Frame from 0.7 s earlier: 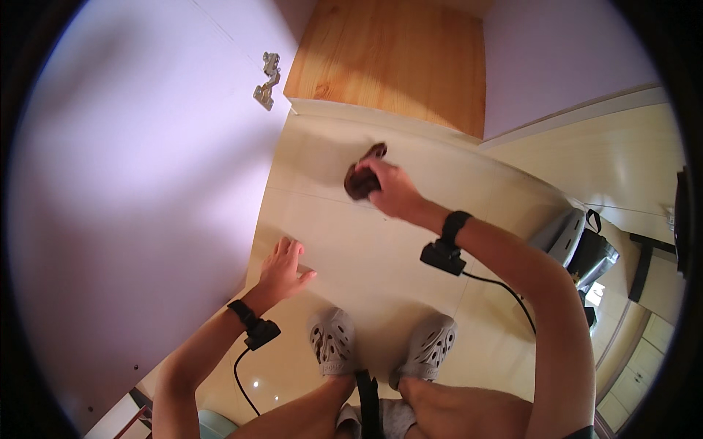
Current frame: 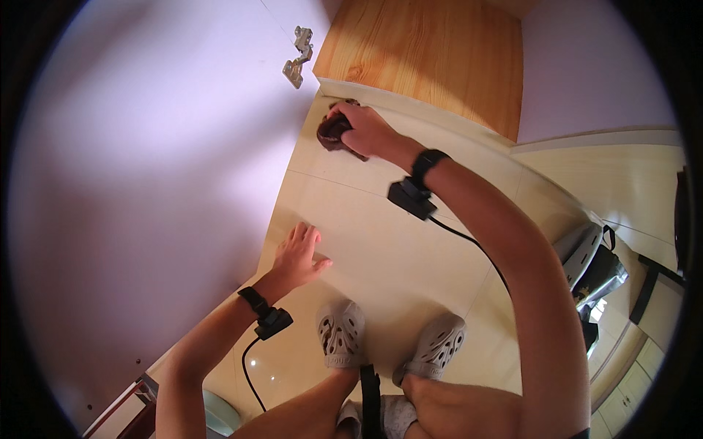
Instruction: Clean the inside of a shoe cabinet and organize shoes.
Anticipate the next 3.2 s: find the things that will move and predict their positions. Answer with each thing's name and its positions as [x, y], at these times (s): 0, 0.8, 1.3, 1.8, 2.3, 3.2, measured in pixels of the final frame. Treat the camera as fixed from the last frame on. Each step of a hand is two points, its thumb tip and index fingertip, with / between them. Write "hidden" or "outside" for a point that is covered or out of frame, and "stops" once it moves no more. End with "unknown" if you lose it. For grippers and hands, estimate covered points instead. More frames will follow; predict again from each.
dark brown cleaning cloth: [337, 130] [308, 155] [329, 209] [385, 198] [429, 209] [340, 157]
left hand: [324, 258]/[313, 237] [319, 258]/[307, 236] [320, 257]/[298, 225] [317, 256]/[295, 224] [318, 256]/[299, 226] [321, 257]/[302, 225]
right hand: [343, 131]/[331, 117] [325, 184]/[320, 169] [329, 243]/[323, 235] [416, 211]/[398, 187] [423, 227]/[432, 184] [348, 178]/[342, 154]

